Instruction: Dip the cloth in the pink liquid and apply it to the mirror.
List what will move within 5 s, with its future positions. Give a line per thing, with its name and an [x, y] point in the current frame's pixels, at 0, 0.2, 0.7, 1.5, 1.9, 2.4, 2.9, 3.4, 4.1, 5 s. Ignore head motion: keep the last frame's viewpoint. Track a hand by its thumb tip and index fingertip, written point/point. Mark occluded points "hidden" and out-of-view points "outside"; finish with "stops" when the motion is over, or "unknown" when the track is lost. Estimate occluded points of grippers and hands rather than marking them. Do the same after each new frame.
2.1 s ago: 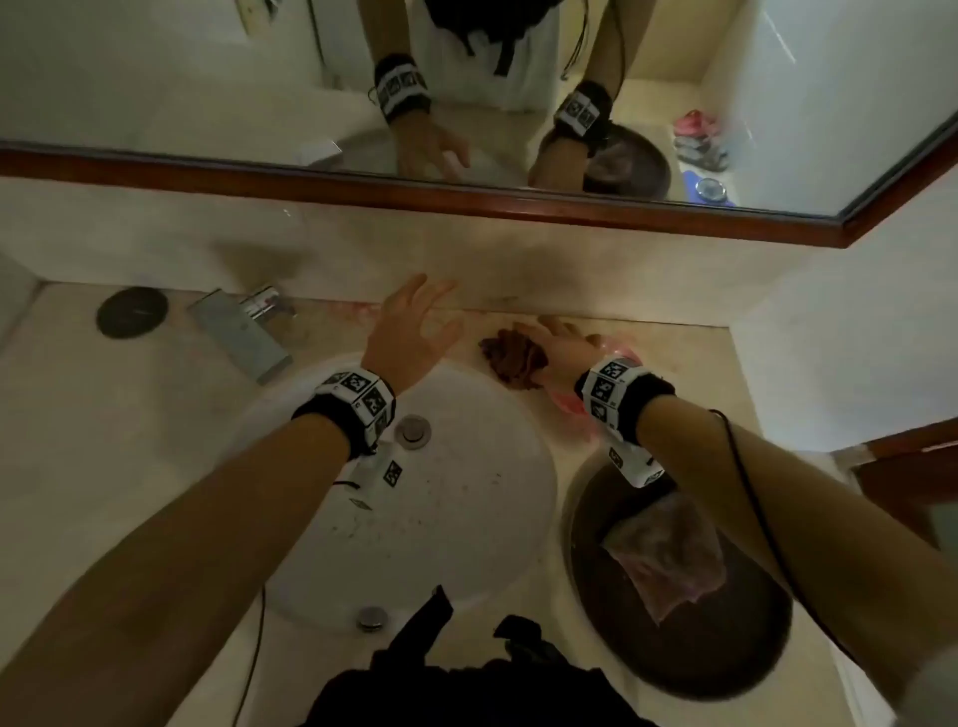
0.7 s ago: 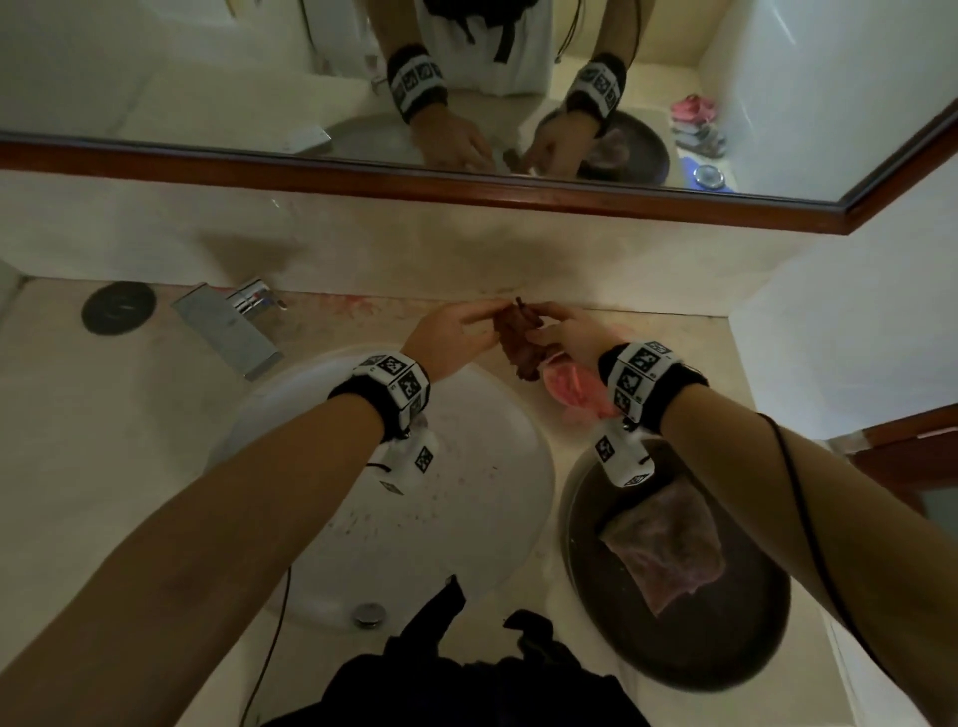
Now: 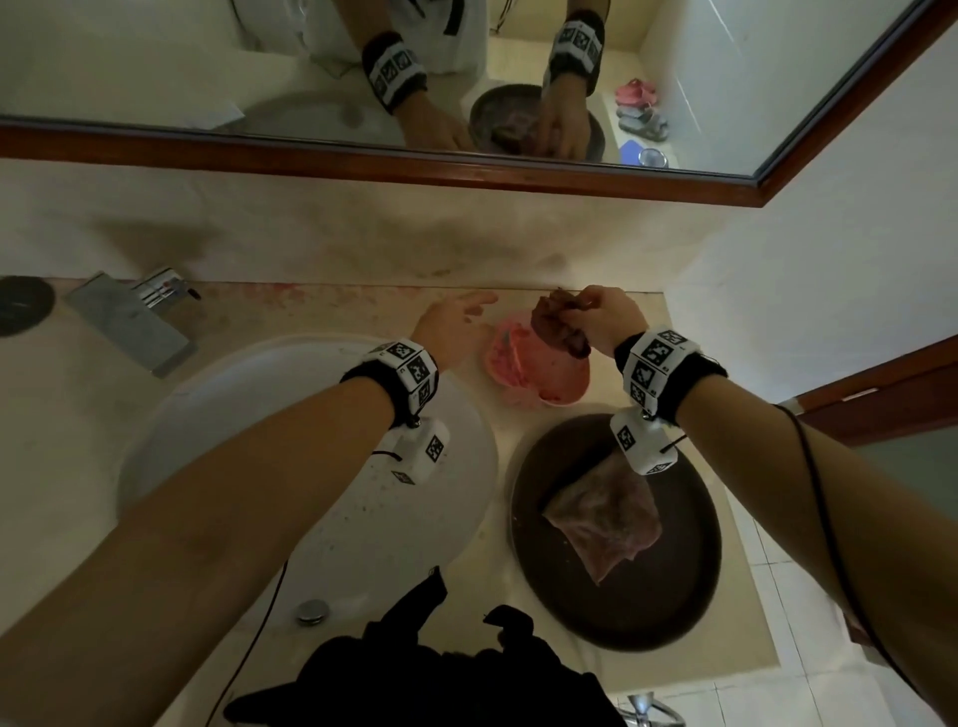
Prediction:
dark reddish-brown cloth: [558, 324] [557, 330] [530, 339] [521, 354] [527, 352] [532, 362] [531, 361] [548, 326] [490, 86] outside
left hand: [496, 329]/[498, 299] [491, 340]/[496, 306] [484, 350]/[500, 328] [481, 347]/[500, 329] [480, 347]/[502, 330] [484, 346]/[502, 330] [486, 359]/[503, 334] [496, 305]/[490, 284] [369, 25]/outside unknown
right hand: [559, 316]/[567, 317] [564, 318]/[576, 324] [541, 343]/[531, 314] [524, 362]/[508, 346] [539, 347]/[522, 329] [540, 365]/[518, 351] [539, 361]/[521, 347] [559, 329]/[540, 307] [505, 110]/[500, 40] outside

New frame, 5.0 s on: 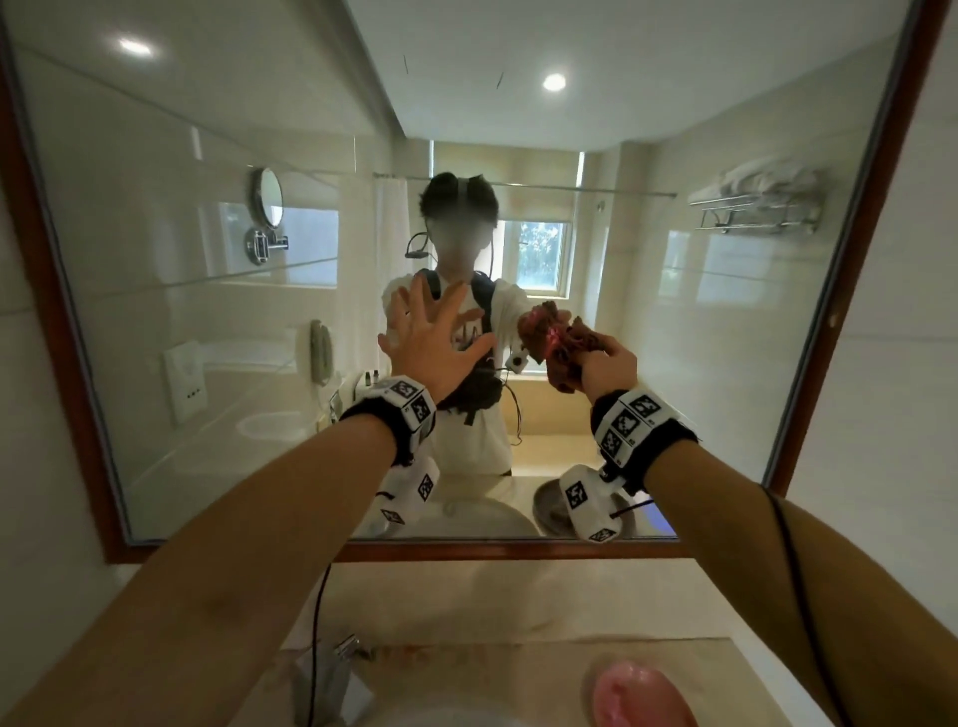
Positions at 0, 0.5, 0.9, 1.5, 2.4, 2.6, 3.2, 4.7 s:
dark reddish-brown cloth: [563, 349] [634, 267] [617, 227] [599, 241] [628, 223] [587, 232] [657, 256] [571, 256]
left hand: [493, 334]/[462, 280] [538, 279]/[510, 223] [537, 254]/[508, 200] [542, 268]/[524, 213] [522, 276]/[511, 220] [497, 287]/[489, 232] [524, 277]/[518, 221] [490, 293]/[484, 235]
right hand: [579, 358]/[573, 333] [654, 269]/[647, 246] [643, 227]/[632, 201] [588, 277]/[595, 234] [631, 231]/[628, 206] [569, 253]/[575, 228] [648, 278]/[652, 262] [553, 281]/[563, 268]

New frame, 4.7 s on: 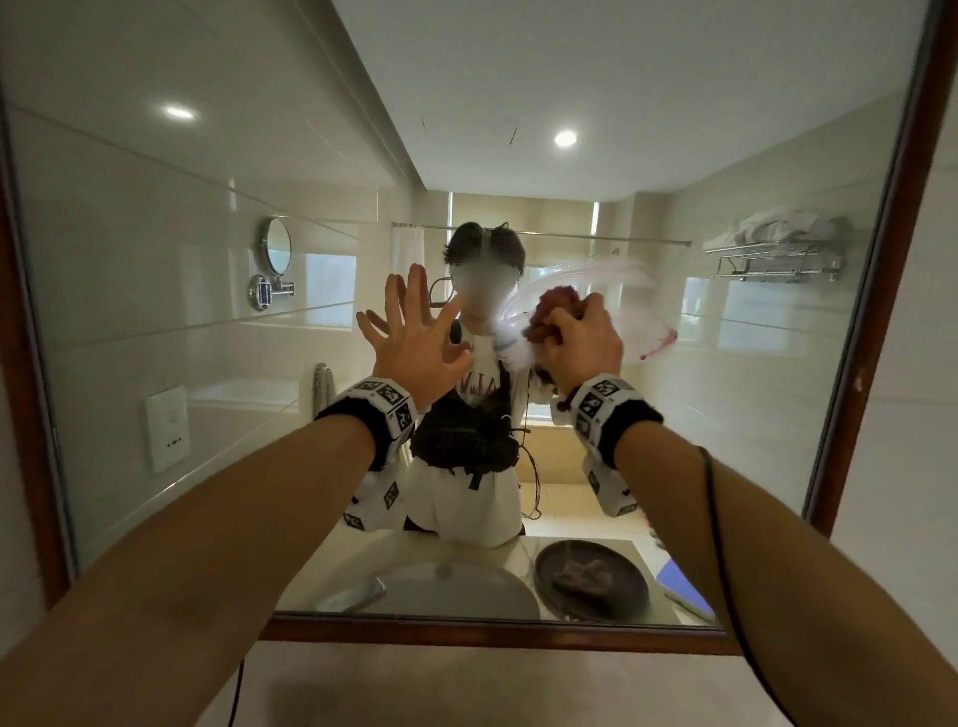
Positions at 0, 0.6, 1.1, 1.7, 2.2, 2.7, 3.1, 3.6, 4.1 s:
dark reddish-brown cloth: [555, 312] [615, 339] [498, 323] [442, 301] [432, 305] [498, 301] [447, 345] [491, 297] [436, 290]
left hand: [469, 349]/[463, 289] [479, 341]/[473, 279] [423, 343]/[413, 280] [372, 334]/[357, 272] [334, 351]/[323, 288] [383, 359]/[374, 290] [352, 353]/[339, 287] [340, 347]/[329, 283] [321, 341]/[310, 279]
right hand: [536, 337]/[548, 324] [614, 349]/[617, 333] [485, 343]/[491, 321] [434, 315]/[438, 300] [423, 323]/[424, 315] [480, 335]/[495, 296] [439, 376]/[442, 348] [484, 321]/[490, 295] [422, 302]/[429, 292]

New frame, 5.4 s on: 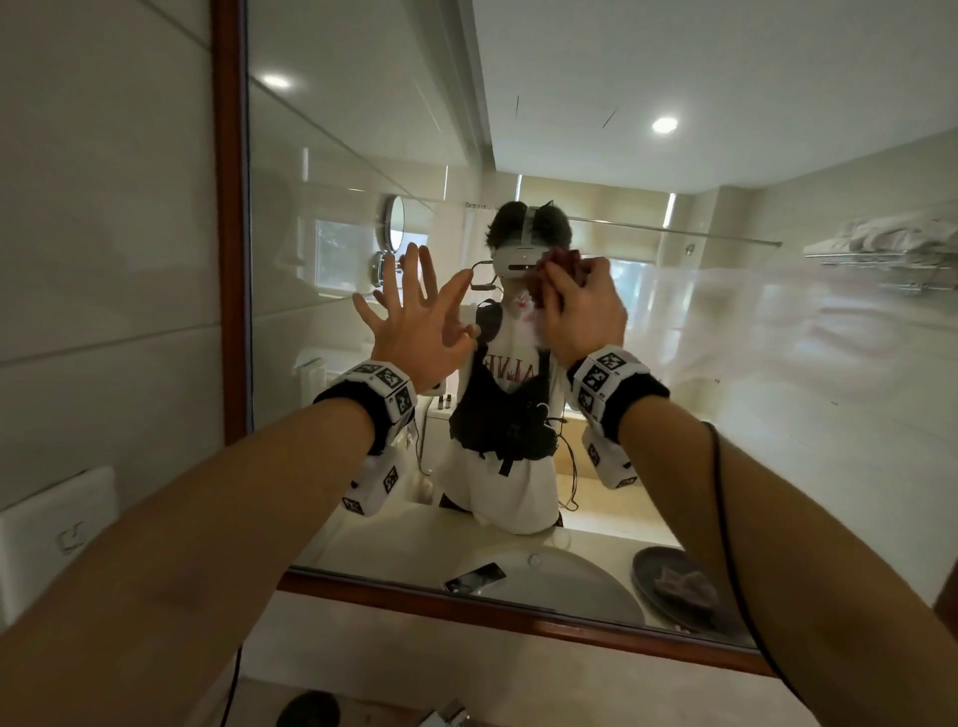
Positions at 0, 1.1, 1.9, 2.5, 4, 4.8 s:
dark reddish-brown cloth: [558, 277] [512, 372] [541, 394] [614, 300] [423, 306] [391, 328]
left hand: [471, 332]/[462, 269] [476, 345]/[470, 282] [489, 362]/[479, 298] [477, 347]/[463, 283] [354, 355]/[336, 288] [335, 356]/[314, 296]
right hand: [542, 289]/[548, 268] [510, 418]/[509, 392] [532, 415]/[536, 404] [603, 301]/[623, 295] [411, 344]/[419, 299] [392, 355]/[379, 325]

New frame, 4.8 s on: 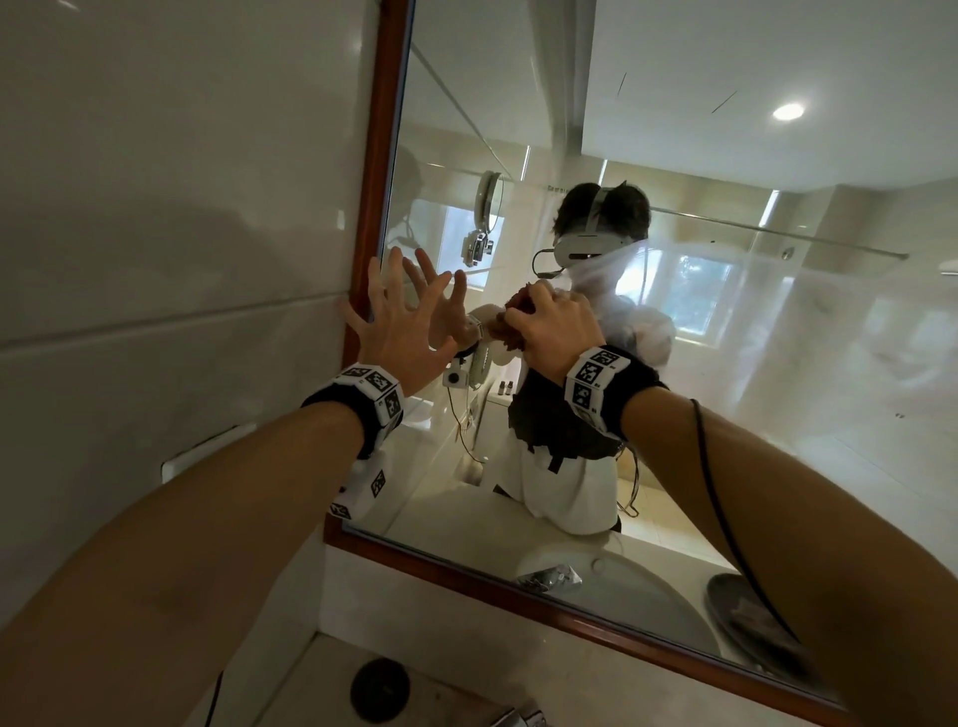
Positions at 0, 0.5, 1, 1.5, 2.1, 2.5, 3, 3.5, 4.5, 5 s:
dark reddish-brown cloth: [519, 315] [583, 276] [587, 303] [602, 377] [508, 407] [657, 348] [618, 395] [705, 434] [758, 423] outside
left hand: [457, 337]/[444, 273] [472, 338]/[459, 267] [495, 337]/[480, 265] [520, 362]/[510, 289] [469, 371]/[456, 301] [530, 382]/[527, 309] [561, 387]/[560, 306] [594, 403]/[607, 328] [721, 404]/[737, 331] [821, 425]/[852, 348]
right hand: [517, 343]/[506, 310] [577, 313]/[583, 277] [587, 333]/[593, 290] [606, 411]/[607, 384] [506, 440]/[507, 416] [651, 378]/[658, 360] [607, 419]/[609, 397] [695, 464]/[706, 439] [755, 456]/[754, 441] outside

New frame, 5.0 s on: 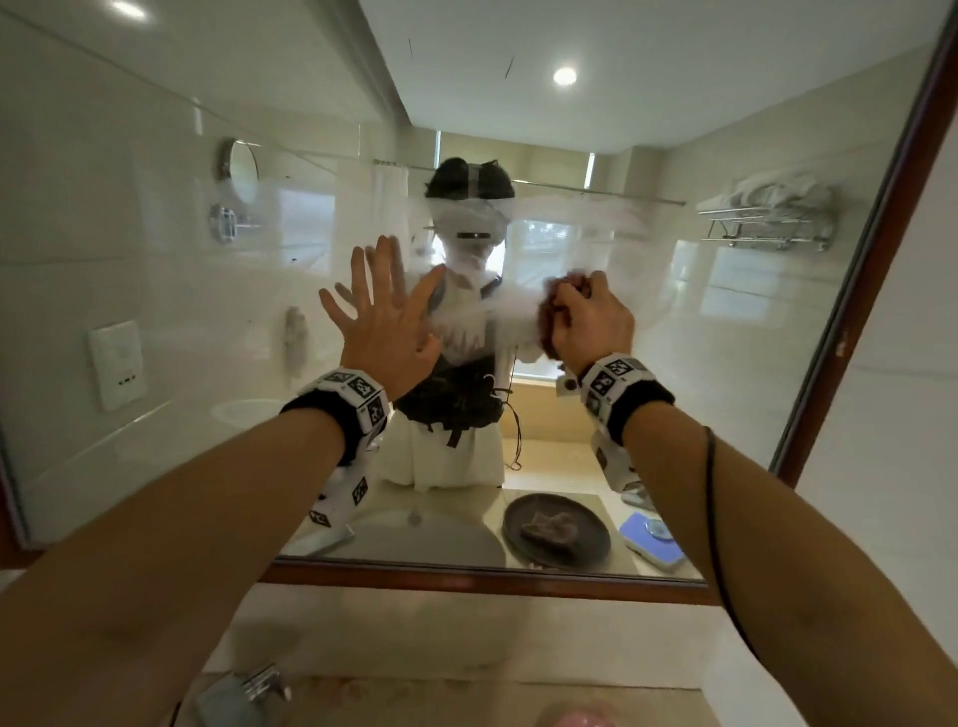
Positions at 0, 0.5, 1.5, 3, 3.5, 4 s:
dark reddish-brown cloth: [564, 307] [568, 312] [650, 234] [784, 267] [693, 324] [653, 352]
left hand: [434, 337]/[435, 263] [482, 324]/[488, 245] [596, 285]/[606, 216] [631, 312]/[642, 242] [608, 330]/[615, 260] [584, 351]/[588, 275]
right hand: [555, 315]/[554, 296] [550, 358]/[549, 312] [636, 261]/[641, 233] [776, 280]/[783, 262] [688, 332]/[684, 318] [648, 384]/[654, 341]

